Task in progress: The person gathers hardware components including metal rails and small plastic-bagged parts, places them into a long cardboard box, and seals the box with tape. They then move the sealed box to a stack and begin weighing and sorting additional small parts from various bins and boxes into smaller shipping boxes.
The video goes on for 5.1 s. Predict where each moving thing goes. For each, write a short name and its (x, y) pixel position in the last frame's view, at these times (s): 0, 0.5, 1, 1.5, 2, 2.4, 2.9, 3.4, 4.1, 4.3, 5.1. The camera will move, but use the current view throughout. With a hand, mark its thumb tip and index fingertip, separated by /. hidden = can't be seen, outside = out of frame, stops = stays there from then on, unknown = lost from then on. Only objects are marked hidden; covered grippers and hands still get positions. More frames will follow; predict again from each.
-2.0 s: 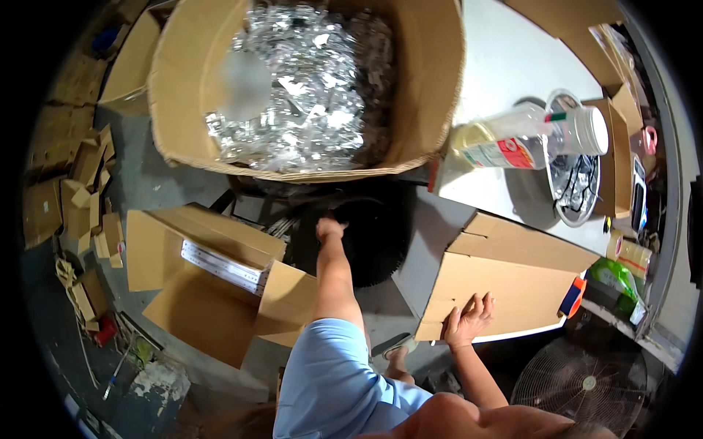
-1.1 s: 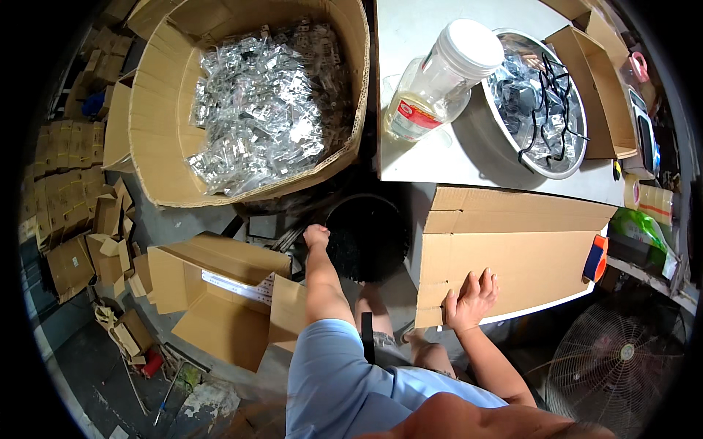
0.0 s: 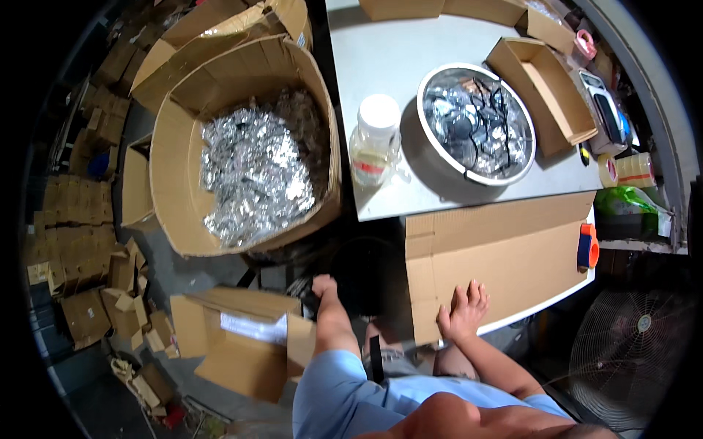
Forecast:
bundle of black rods: hidden hidden outside (508, 250) (493, 251) (491, 252) (496, 247) (540, 303) (509, 245) (510, 257) (501, 244)
single black rod: hidden hidden hidden hidden hidden hidden (331, 292) (459, 307) (509, 251) (509, 251) hidden
white metal drawer rails: hidden hidden hidden hidden hidden hidden hidden hidden (265, 309) (273, 311) (420, 281)
left hand: (339, 275)/(336, 273) (307, 315)/(302, 310) outside (361, 281)/(358, 282) (339, 277)/(330, 275) (335, 278)/(331, 279) (336, 290)/(333, 290) (467, 422)/(457, 430) (280, 323)/(276, 325) (280, 317)/(287, 317) (401, 326)/(392, 315)
right hand: (448, 308)/(464, 289) (438, 304)/(449, 280) (485, 405)/(473, 410) (499, 259)/(504, 245) (494, 258)/(501, 234) (495, 259)/(501, 236) (492, 256)/(501, 234) (503, 319)/(517, 320) (497, 257)/(502, 236) (495, 273)/(503, 252) (489, 259)/(508, 235)

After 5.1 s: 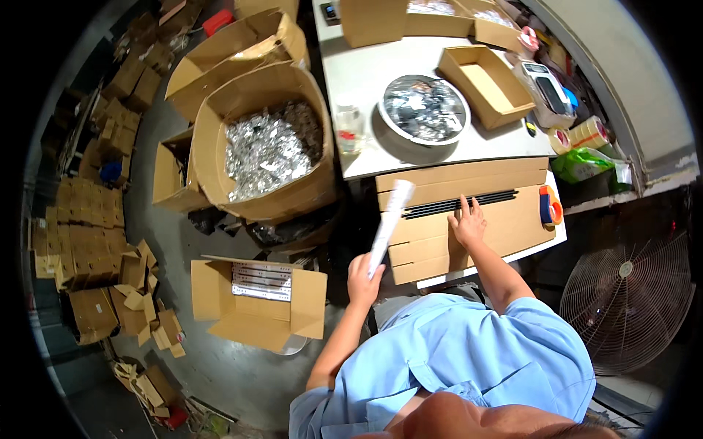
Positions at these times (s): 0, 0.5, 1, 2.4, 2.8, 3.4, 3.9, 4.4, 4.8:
bundle of black rods: (459, 205) (468, 205) (472, 202) (501, 195) stops
white metal drawer rails: (389, 226) (434, 205) (439, 206) (447, 203) stops
bent black wire hooks: (433, 107) (433, 107) (433, 107) (449, 133) (462, 184) (473, 205) (488, 203) (483, 197) (470, 223)
left hand: (379, 266)/(371, 257) (410, 223)/(395, 205) (406, 222)/(392, 208) (430, 135)/(428, 135) (456, 191)/(454, 191) (467, 202)/(468, 194) (484, 205)/(487, 209) (474, 187)/(473, 180) (440, 194)/(453, 197)
right hand: (451, 218)/(464, 197) (493, 207)/(505, 187) (490, 208)/(497, 192) (471, 117)/(470, 123) (475, 179)/(468, 183) (484, 201)/(479, 208) (487, 189)/(484, 199) (484, 187)/(476, 187) (452, 194)/(456, 191)

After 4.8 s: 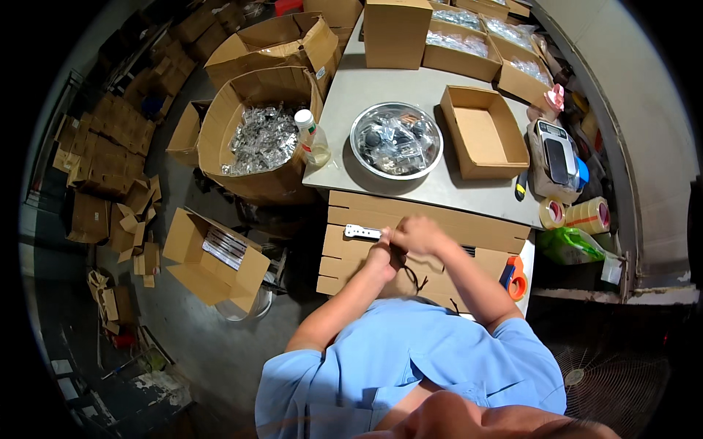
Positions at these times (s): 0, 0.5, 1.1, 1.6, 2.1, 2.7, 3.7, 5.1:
bent black wire hooks: (404, 263) (357, 206) (389, 180) (417, 157) (407, 203) (394, 245) (397, 235) (443, 269)
plastic bag of black parts: hidden (406, 129) (460, 265) (461, 255) stops
plastic bag of black round parts: hidden (378, 146) (381, 135) (438, 147) (468, 267) hidden (497, 259) (497, 259)
plastic bag of dark fittings: hidden hidden (422, 126) (422, 126) (422, 126) (417, 131) (428, 219) (451, 270)
left hand: (387, 225)/(401, 233) (358, 177)/(363, 190) (381, 143)/(375, 140) (437, 161)/(424, 159) (422, 211)/(416, 213) (401, 253)/(396, 254) (414, 219)/(407, 211) (451, 286)/(447, 259)
right hand: (388, 227)/(404, 227) (401, 135)/(406, 132) (464, 256)/(465, 252) (457, 184)/(463, 165) (481, 250)/(482, 250) (417, 134)/(423, 133) (445, 235)/(447, 236) (458, 289)/(467, 256)

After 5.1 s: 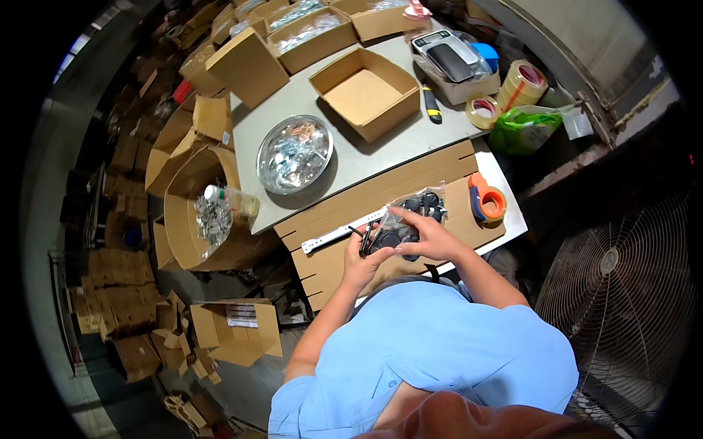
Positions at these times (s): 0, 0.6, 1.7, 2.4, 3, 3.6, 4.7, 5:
long cardboard box: (390, 233) (390, 233) (390, 233) (390, 233) (379, 247) (379, 243) stops
steel bowl: (295, 156) (295, 156) (295, 156) (307, 164) (324, 224) (335, 173) (310, 144) (310, 144)
bent black wire hooks: (366, 241) (449, 194) (411, 203) stops
plastic bag of dark fittings: (393, 234) (408, 219) (408, 219) (408, 219) (408, 219) (408, 219) hidden hidden
clear bags of metal hardware: (295, 158) (295, 158) (295, 158) (307, 164) (349, 234) (355, 241) (351, 248) (356, 252)
left hand: (393, 250)/(379, 228) (443, 214)/(439, 208) (381, 280)/(391, 260) (366, 253)/(346, 225) (350, 255)/(347, 246) (351, 253)/(349, 251) (341, 268)/(336, 259) (328, 265)/(324, 261)
right hand: (399, 249)/(393, 213) (458, 195)/(464, 183) (417, 183)/(413, 171) (354, 177)/(347, 169) (386, 220)/(372, 194) (396, 166)/(381, 138) (368, 208)/(369, 205) (350, 204)/(352, 201)

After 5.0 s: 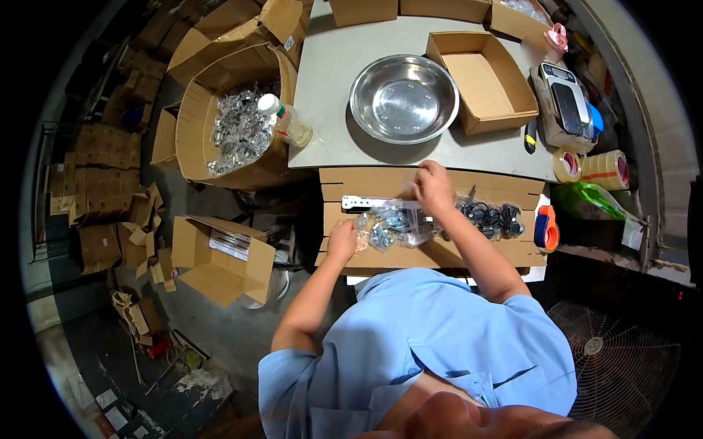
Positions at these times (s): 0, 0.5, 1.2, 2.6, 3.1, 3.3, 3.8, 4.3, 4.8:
long cardboard box: (426, 228) (426, 228) (425, 227) (441, 224) (434, 224) (434, 227) (442, 229) (445, 228) (438, 227)
orange and blue tape dispenser: (546, 229) (546, 229) (546, 229) (546, 229) (546, 229) (546, 229) (546, 229) (547, 229) (525, 238)
clear bags of metal hardware: (391, 227) (400, 224) (417, 220) (434, 228) (426, 229) (426, 229) hidden hidden hidden
left hand: (356, 229)/(353, 223) (375, 261)/(374, 228) (388, 236)/(381, 185) (422, 224)/(419, 213) (377, 220)/(388, 204) (392, 228)/(394, 200) (429, 249)/(436, 217) (430, 251)/(444, 219) (460, 250)/(476, 225)
right hand: (417, 183)/(420, 181) (445, 183)/(453, 169) (458, 241)/(473, 199) (451, 256)/(453, 240) (450, 254)/(455, 227) (452, 243)/(465, 196) (449, 242)/(456, 208) (534, 236)/(536, 227) (531, 226)/(529, 212)

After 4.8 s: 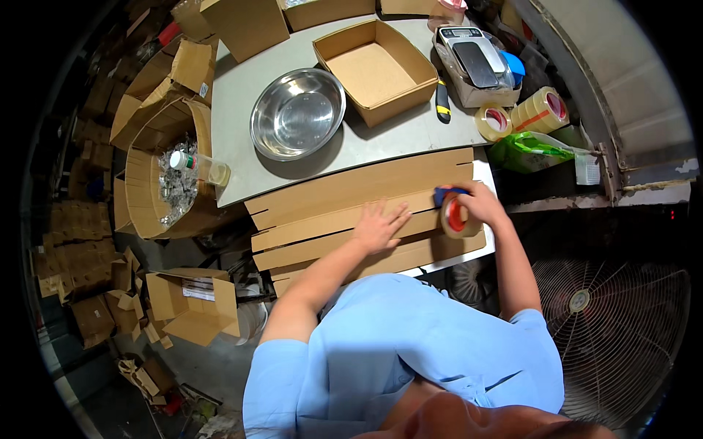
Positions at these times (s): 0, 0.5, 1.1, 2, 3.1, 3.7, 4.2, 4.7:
long cardboard box: (368, 225) (370, 227) (370, 225) (348, 231) (317, 234) (325, 234) (326, 237) (334, 226)
orange and blue tape dispenser: (457, 211) (431, 212) (444, 266) (326, 245) (391, 231) (391, 231) (391, 231) (390, 223)
left hand: (398, 242)/(407, 213) (411, 238)/(419, 209) (437, 228)/(443, 198) (313, 259)/(315, 236) (307, 250)/(278, 258) (290, 240)/(276, 249) (294, 238)/(292, 240) (291, 234)/(288, 238)
right hand: (462, 196)/(457, 183) (431, 210)/(433, 203) (444, 256)/(443, 244) (322, 243)/(328, 231) (304, 228)/(294, 218) (278, 233)/(280, 228) (270, 230)/(278, 221) (359, 231)/(358, 208)

